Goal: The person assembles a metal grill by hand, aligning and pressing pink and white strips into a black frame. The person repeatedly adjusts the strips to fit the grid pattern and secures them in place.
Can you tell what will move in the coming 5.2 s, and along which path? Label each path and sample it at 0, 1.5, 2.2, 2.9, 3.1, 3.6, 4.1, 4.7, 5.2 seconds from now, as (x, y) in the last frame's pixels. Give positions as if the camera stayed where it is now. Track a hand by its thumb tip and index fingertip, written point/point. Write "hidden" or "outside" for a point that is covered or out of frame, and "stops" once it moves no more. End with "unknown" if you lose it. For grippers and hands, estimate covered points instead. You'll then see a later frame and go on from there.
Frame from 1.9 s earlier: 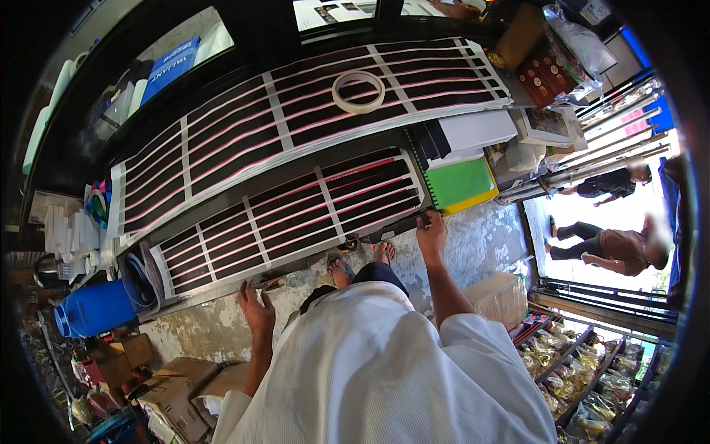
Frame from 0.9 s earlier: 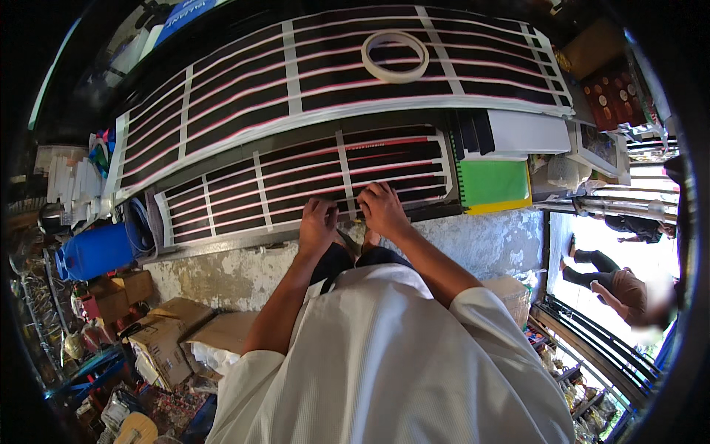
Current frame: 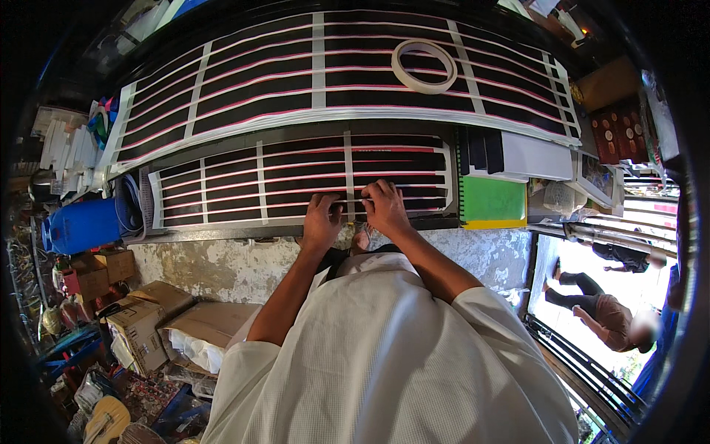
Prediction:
left hand: (338, 208)/(338, 199) (342, 209)/(341, 205) (341, 216)/(341, 206) (345, 217)/(344, 204) (350, 216)/(347, 202) (353, 215)/(352, 201) (348, 213)/(346, 198) (260, 212)/(250, 200) (270, 213)/(255, 200)
right hand: (365, 202)/(365, 195) (361, 207)/(358, 203) (361, 215)/(359, 204) (366, 214)/(359, 199) (371, 214)/(361, 198) (373, 215)/(365, 194) (374, 215)/(365, 191) (440, 189)/(452, 190) (443, 179)/(449, 182)

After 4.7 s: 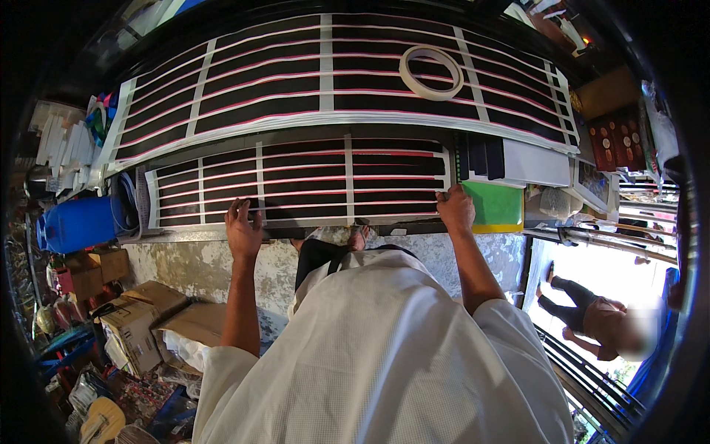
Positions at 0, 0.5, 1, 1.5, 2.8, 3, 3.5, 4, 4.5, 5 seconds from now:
left hand: (258, 213)/(248, 201) (268, 215)/(253, 201) (268, 216)/(253, 201) (268, 216)/(253, 201) (338, 196)/(339, 192) (338, 196)/(339, 192) (340, 200)/(340, 192) (321, 203)/(318, 192) (284, 203)/(277, 191) (283, 208)/(279, 195)
right hand: (438, 194)/(450, 194) (441, 184)/(447, 186) (442, 181)/(447, 184) (442, 194)/(448, 197) (364, 196)/(361, 190) (365, 196)/(361, 190) (367, 197)/(362, 191) (360, 202)/(361, 192) stops

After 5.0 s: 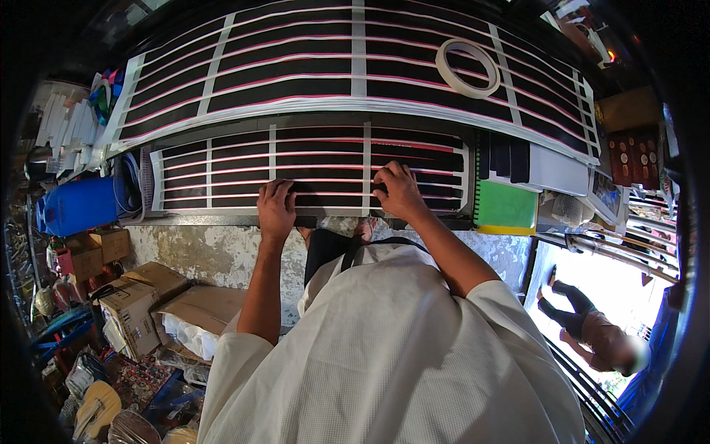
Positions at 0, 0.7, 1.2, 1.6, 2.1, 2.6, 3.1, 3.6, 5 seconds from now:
black fabric strip: (319, 174) (319, 174) (318, 174) (317, 174) (303, 176) (302, 173) (302, 175) (308, 174) (312, 175)
left hand: (294, 194)/(291, 181) (319, 193)/(314, 181) (357, 193)/(356, 184) (357, 193)/(356, 185) (351, 192)/(354, 184) (350, 192)/(352, 185) (350, 191)/(352, 185) (353, 191)/(356, 182) (354, 194)/(357, 182)
right hand: (377, 194)/(378, 183) (377, 193)/(379, 181) (379, 194)/(379, 181) (382, 194)/(379, 184) (375, 220)/(370, 199) (376, 215)/(370, 199) (378, 216)/(372, 198) (377, 213)/(372, 197) (386, 212)/(379, 196)

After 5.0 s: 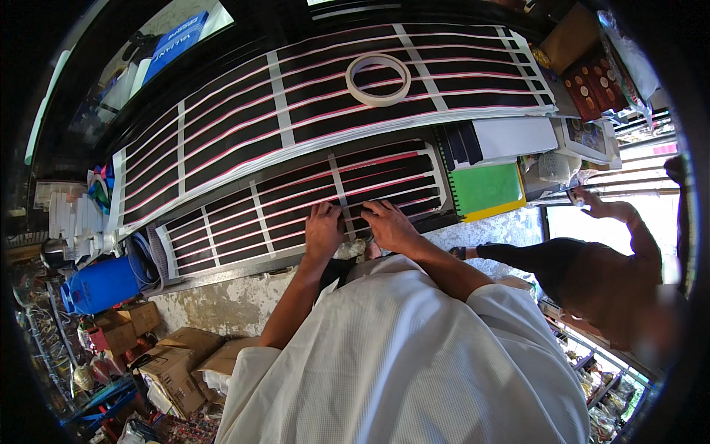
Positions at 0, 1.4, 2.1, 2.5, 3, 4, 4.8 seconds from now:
black fabric strip: (301, 215) (299, 218) (299, 215) (300, 214) (305, 211) (314, 209) (286, 181)
left hand: (340, 222)/(339, 210) (346, 219)/(345, 210) (342, 218)/(340, 208) (348, 219)/(345, 207) (317, 221)/(308, 210) (276, 268)/(254, 265) (342, 430)/(337, 436)
right hand: (374, 230)/(363, 217) (374, 231)/(371, 223) (373, 229)/(368, 219) (375, 230)/(371, 224) (386, 212)/(380, 199) (424, 188)/(430, 166) (419, 158)/(423, 140)

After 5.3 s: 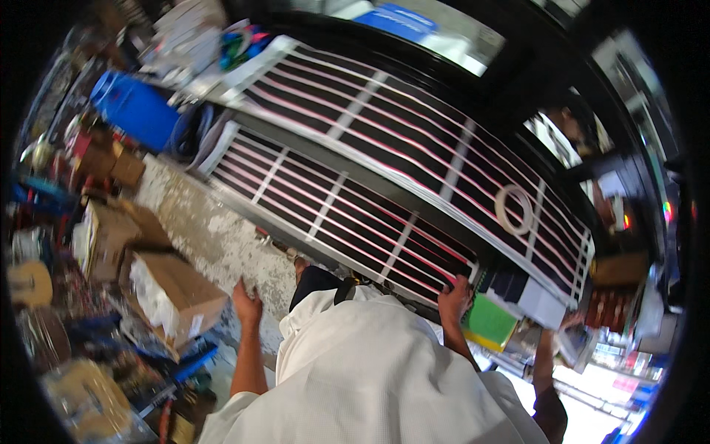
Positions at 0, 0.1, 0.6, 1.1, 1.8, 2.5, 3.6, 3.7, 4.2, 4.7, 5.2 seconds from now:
black fabric strip: (358, 225) (357, 227) (350, 227) (349, 233) stops
left hand: (256, 292)/(242, 278) (288, 266)/(278, 245) (323, 229)/(319, 207) (321, 227)/(310, 205) (321, 231)/(310, 205) (322, 231)/(310, 206) (319, 232)/(309, 214) (319, 232)/(309, 213) (321, 229)/(310, 208) stops
right hand: (448, 289)/(459, 277) (443, 289)/(454, 277) (431, 275)/(435, 273) stops

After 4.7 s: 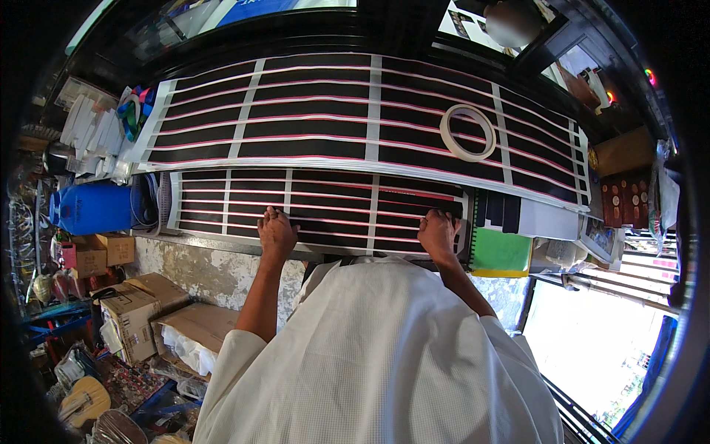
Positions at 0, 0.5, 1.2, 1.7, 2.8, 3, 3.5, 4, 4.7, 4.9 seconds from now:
left hand: (298, 228)/(279, 213) (298, 229)/(278, 210) (297, 228)/(278, 209) (326, 234)/(323, 213) (359, 241)/(363, 222) (359, 232)/(359, 215) (361, 225)/(358, 209) (362, 224)/(359, 209) (366, 223)/(369, 212) (361, 218)/(363, 207)
right hand: (425, 222)/(428, 220) (424, 222)/(428, 218) (426, 222)/(431, 217) (409, 237)/(405, 226) (396, 243)/(389, 227) (395, 244)/(388, 226) (387, 247)/(381, 228) (388, 247)/(382, 229) (381, 247)/(382, 235) (375, 240)/(375, 233)

